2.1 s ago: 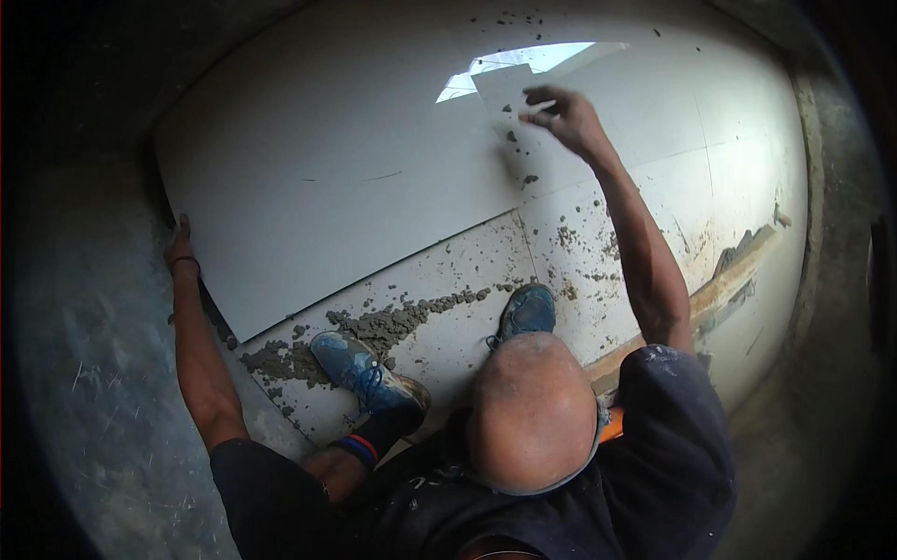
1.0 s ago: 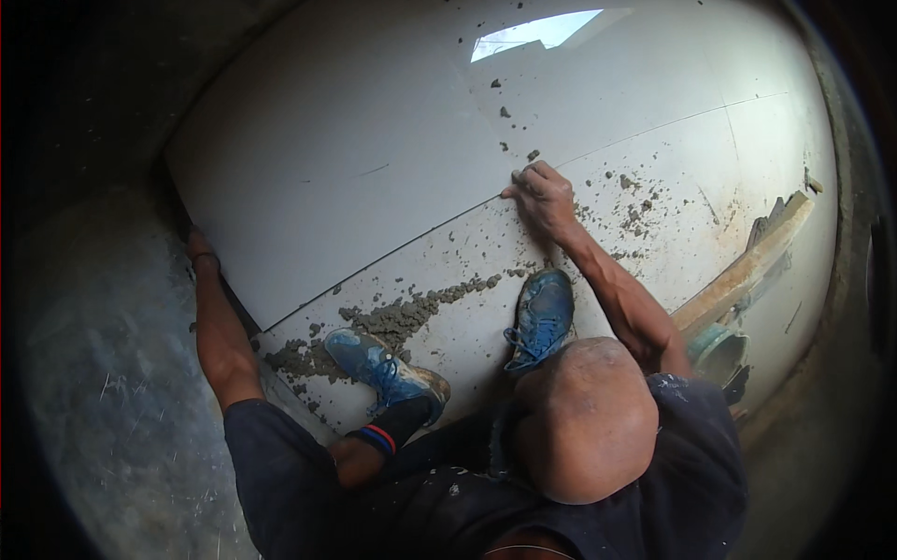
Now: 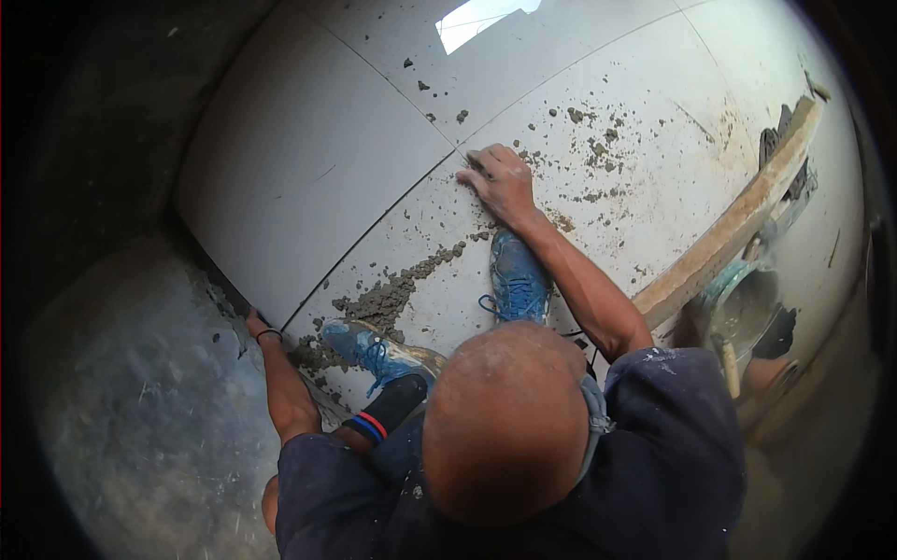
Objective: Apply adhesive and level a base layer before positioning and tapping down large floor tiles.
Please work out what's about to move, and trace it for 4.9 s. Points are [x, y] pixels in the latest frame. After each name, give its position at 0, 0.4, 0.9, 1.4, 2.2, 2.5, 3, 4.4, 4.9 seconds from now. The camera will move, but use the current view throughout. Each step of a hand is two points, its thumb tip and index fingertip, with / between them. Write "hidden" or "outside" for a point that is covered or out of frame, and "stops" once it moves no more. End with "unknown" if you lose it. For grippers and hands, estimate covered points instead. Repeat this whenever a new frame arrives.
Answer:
large white floor tile: [301, 147] [316, 170] [309, 183] [311, 174] [262, 197] [264, 196] [274, 181] [265, 213] [268, 192]
left hand: [249, 303]/[259, 302] [260, 295]/[266, 303] [250, 311]/[260, 310] [253, 296]/[249, 301] [256, 294]/[269, 302] [251, 295]/[269, 300] [253, 288]/[269, 291] [279, 310]/[284, 308] [271, 279]/[279, 281]
right hand: [466, 170]/[477, 153] [453, 152]/[469, 146] [435, 152]/[433, 125] [355, 159]/[327, 138] [392, 215]/[356, 217] [396, 222]/[362, 232] [394, 220]/[360, 235] [375, 205]/[350, 211] [352, 202]/[346, 178]

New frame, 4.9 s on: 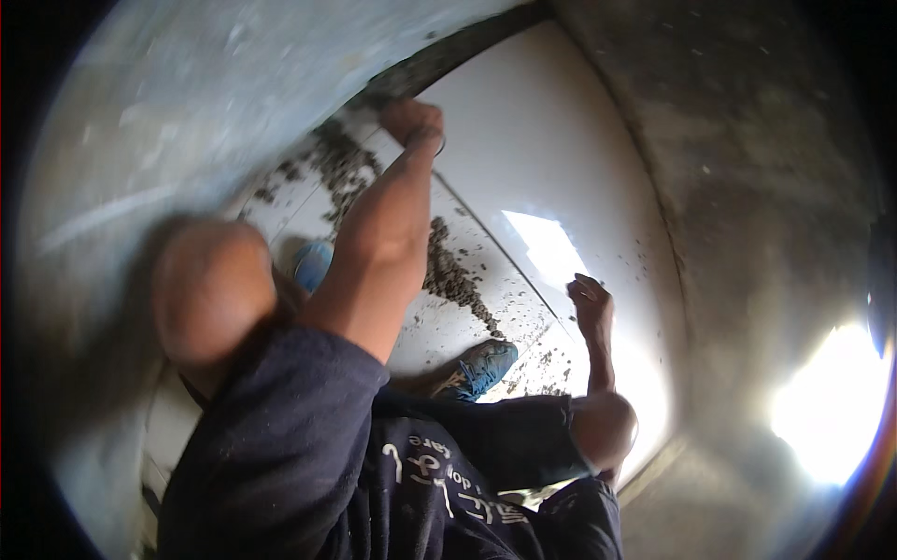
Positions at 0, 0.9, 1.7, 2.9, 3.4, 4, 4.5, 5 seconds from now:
large white floor tile: [547, 161] [523, 148] [548, 158] [526, 146] [516, 138] [517, 133] [520, 144] [518, 147]
left hand: [428, 107]/[417, 112] [409, 80]/[372, 97] [411, 89]/[373, 109] [401, 124]/[374, 136] [403, 126]/[376, 142] [409, 118]/[384, 140] [398, 122]/[373, 131] [405, 123]/[379, 139]
right hand: [569, 285]/[575, 274] [584, 280]/[575, 291] [596, 276]/[592, 291] [598, 76]/[599, 86] [580, 53]/[579, 65] [518, 18]/[521, 17] [630, 158]/[644, 175] [578, 87]/[590, 93]

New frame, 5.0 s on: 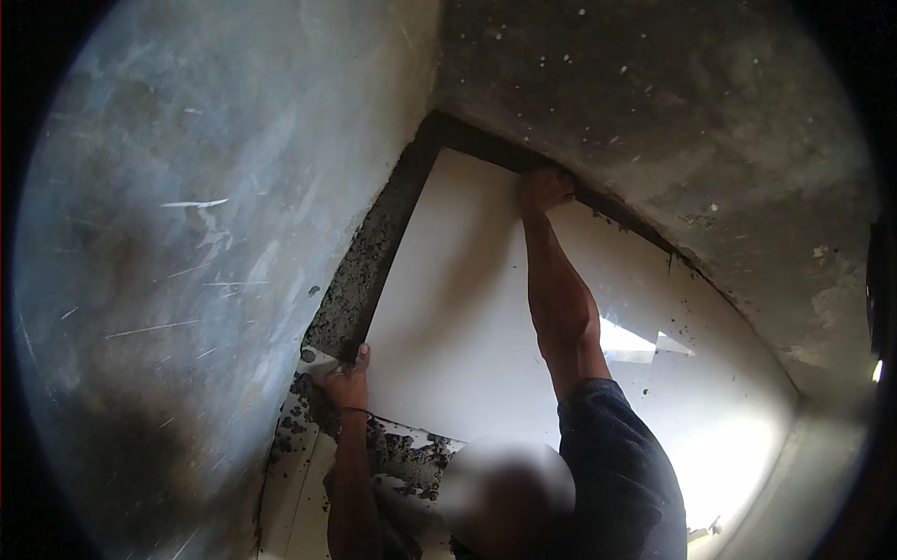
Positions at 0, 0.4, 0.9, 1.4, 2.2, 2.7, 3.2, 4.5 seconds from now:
large white floor tile: [498, 301] [483, 298] [491, 295] [481, 297] [507, 301] [530, 305] [534, 306] [516, 316]
left hand: [367, 346]/[355, 363] [368, 345]/[360, 377] [367, 345]/[361, 377] [368, 346]/[362, 378] [357, 333]/[349, 354] [350, 305]/[334, 329] [343, 299]/[324, 315] [350, 299]/[343, 304]
right hand: [539, 175]/[554, 174] [500, 152]/[513, 145] [501, 162]/[508, 152] [465, 146]/[480, 141] [590, 373]/[600, 358] [583, 455]/[610, 431] [589, 448]/[609, 436] [542, 396]/[572, 372]

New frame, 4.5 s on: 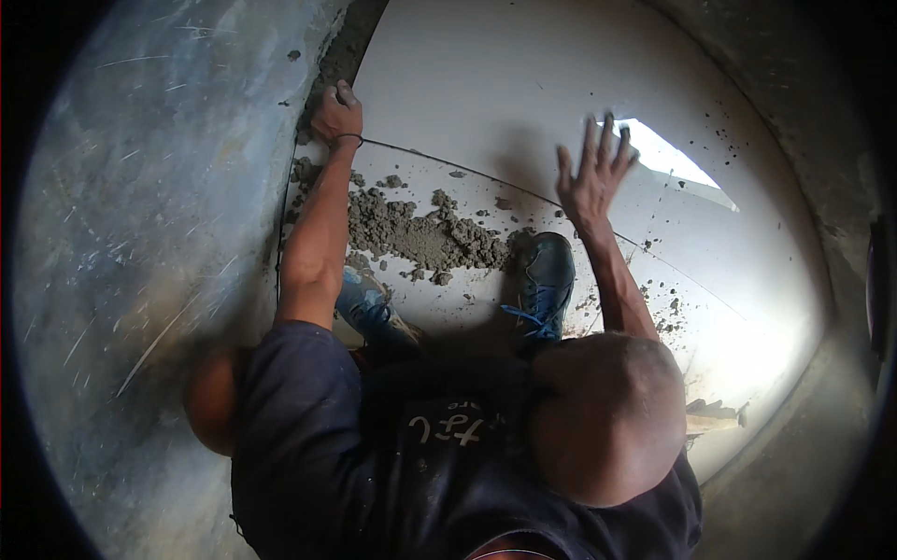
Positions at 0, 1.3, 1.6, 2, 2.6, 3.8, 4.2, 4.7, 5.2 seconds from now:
large white floor tile: [526, 84] [521, 62] [526, 63] [529, 66] [513, 67] [507, 51] [481, 78] [495, 85] [524, 74]
rubber mallet with wooden handle: hidden hidden hidden hidden hidden [643, 434] [643, 434] [652, 422] [752, 366]
left hand: [345, 82]/[340, 92] [341, 106]/[341, 98] [344, 145]/[347, 122] [349, 130]/[351, 122] [378, 54]/[355, 64] [331, 44]/[323, 50] [304, 79]/[286, 82] [356, 99]/[321, 89] [464, 99]/[461, 67]
right hand: [557, 153]/[586, 121] [538, 114]/[550, 89] [607, 159]/[613, 136] [592, 187]/[598, 160] [625, 364]/[638, 359] [649, 385]/[654, 397] [650, 427]/[651, 435] [651, 425]/[656, 432] [742, 373]/[740, 372]

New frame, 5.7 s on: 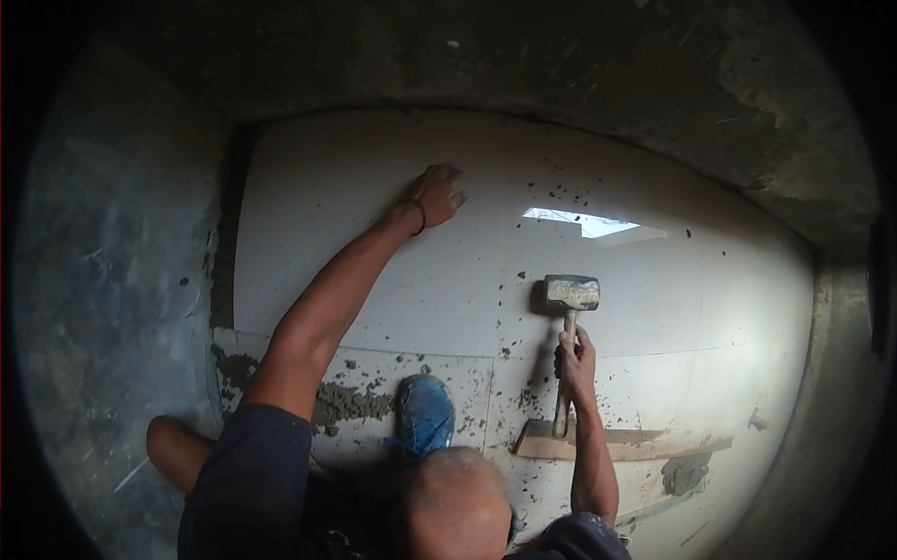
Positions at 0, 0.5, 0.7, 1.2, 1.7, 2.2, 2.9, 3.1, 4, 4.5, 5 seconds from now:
rubber mallet with wooden handle: [570, 315] [563, 318] [531, 302] [397, 318] [386, 318] [401, 336] [403, 353] [346, 365] [322, 313] [304, 300] [299, 312]
left hand: [463, 191]/[458, 173] [503, 143]/[502, 119] [474, 177]/[478, 153] [331, 293]/[317, 271] [341, 305]/[329, 280] [347, 342]/[356, 315] [263, 296]/[246, 290] [251, 287]/[253, 281] [256, 299]/[251, 299] stops
right hand: [563, 334]/[561, 330] [552, 338]/[560, 327] [521, 337]/[537, 314] [423, 350]/[408, 319] [415, 349]/[407, 317] [426, 366]/[418, 336] [447, 369]/[438, 343] [386, 371]/[361, 357] [353, 330]/[337, 303] [338, 322]/[325, 294] [336, 329]/[317, 306]

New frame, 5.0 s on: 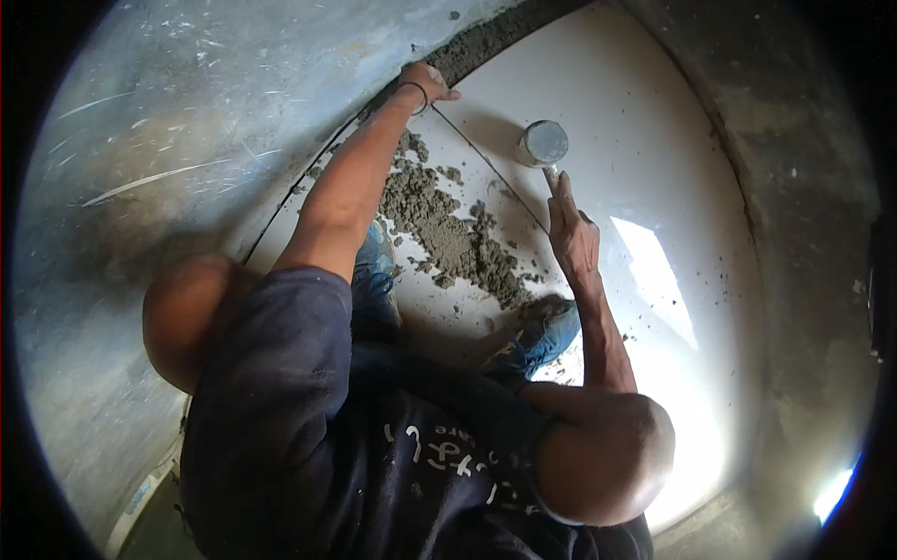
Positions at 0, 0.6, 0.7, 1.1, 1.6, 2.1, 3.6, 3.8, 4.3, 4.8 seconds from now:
rubber mallet with wooden handle: [549, 167] [552, 159] [558, 160] [597, 132] [623, 141] [628, 138] [555, 161] [577, 170] [561, 170] [653, 147]
right hand: [554, 209]/[563, 178] [553, 206]/[563, 173] [557, 205]/[571, 174] [578, 192]/[597, 167] [592, 218]/[607, 222] [595, 213]/[604, 224] [568, 239]/[587, 240] [571, 240]/[588, 243] [571, 240]/[589, 244] [627, 207]/[637, 221]

